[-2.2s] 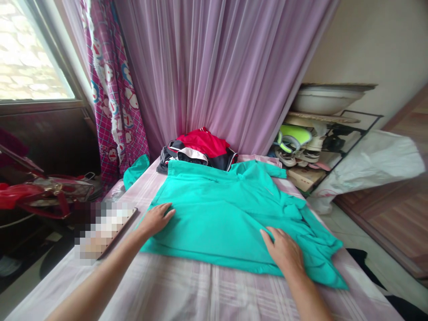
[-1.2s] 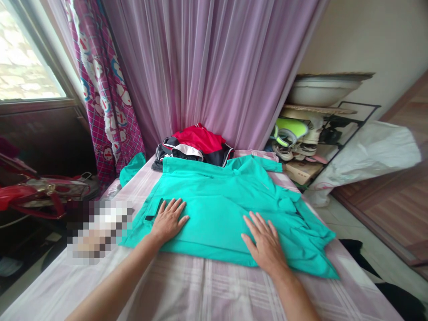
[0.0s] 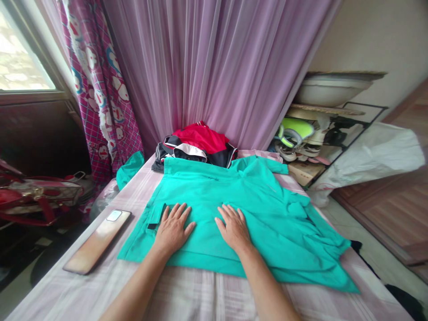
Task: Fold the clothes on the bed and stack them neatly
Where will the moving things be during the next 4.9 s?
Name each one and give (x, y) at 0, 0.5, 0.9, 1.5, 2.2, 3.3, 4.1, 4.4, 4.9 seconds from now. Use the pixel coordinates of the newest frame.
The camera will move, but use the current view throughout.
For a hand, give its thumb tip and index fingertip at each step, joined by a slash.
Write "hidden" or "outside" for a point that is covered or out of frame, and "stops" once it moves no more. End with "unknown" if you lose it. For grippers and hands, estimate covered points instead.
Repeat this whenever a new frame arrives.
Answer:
right hand: (217, 217)/(217, 207) (217, 217)/(217, 207) (217, 216)/(217, 207) (220, 219)/(219, 209) (238, 231)/(234, 220) stops

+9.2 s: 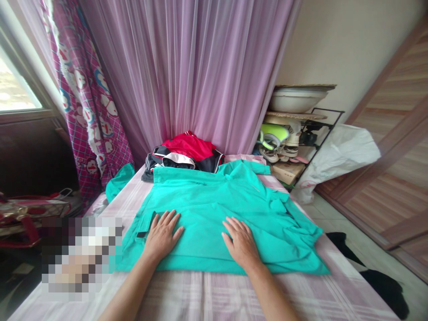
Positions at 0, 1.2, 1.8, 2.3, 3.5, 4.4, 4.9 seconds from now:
right hand: (225, 231)/(221, 222) (226, 235)/(222, 224) (264, 261)/(255, 247) (268, 251)/(261, 249) (210, 227)/(211, 213) (190, 231)/(192, 216) (218, 229)/(219, 215)

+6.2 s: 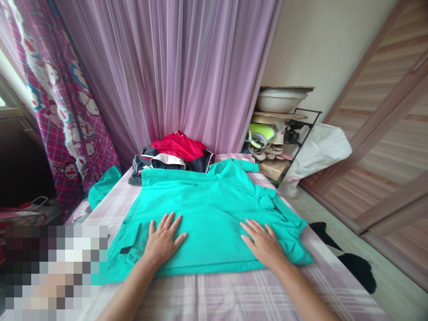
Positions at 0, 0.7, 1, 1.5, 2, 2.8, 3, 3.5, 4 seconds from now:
right hand: (242, 235)/(238, 224) (195, 224)/(197, 212) (218, 232)/(216, 218) (256, 241)/(249, 227) (223, 225)/(220, 212) (222, 230)/(218, 217) (209, 224)/(207, 208) (200, 230)/(200, 216) (236, 234)/(231, 221)

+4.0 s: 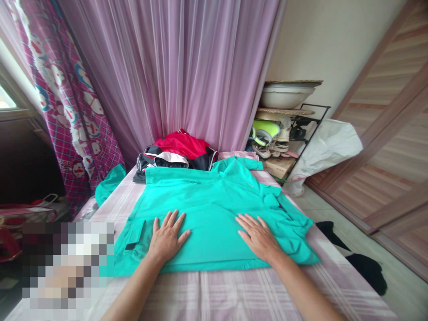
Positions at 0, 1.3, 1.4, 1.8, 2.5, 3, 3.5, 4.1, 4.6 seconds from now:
turquoise jacket: (209, 216) (209, 216) (209, 216) (209, 216) (207, 207) (216, 224) (213, 225) (212, 229) (211, 224)
right hand: (240, 232)/(234, 219) (232, 224)/(229, 214) (236, 225)/(233, 215) (243, 190)/(239, 187) (240, 167)/(242, 169) (262, 201)/(269, 204) (253, 193)/(250, 186) (233, 174)/(238, 172) (256, 172)/(250, 178)

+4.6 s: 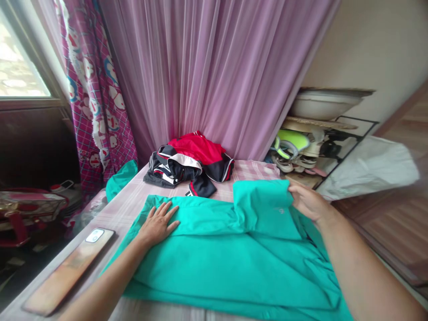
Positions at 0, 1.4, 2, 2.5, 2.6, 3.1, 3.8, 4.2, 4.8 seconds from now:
right hand: (285, 193)/(274, 197) (239, 215)/(235, 205) (291, 216)/(297, 214) (299, 233)/(297, 222) (300, 234)/(296, 224) (269, 213)/(268, 209) (282, 202)/(285, 206) (245, 212)/(244, 203) (210, 190)/(207, 192)

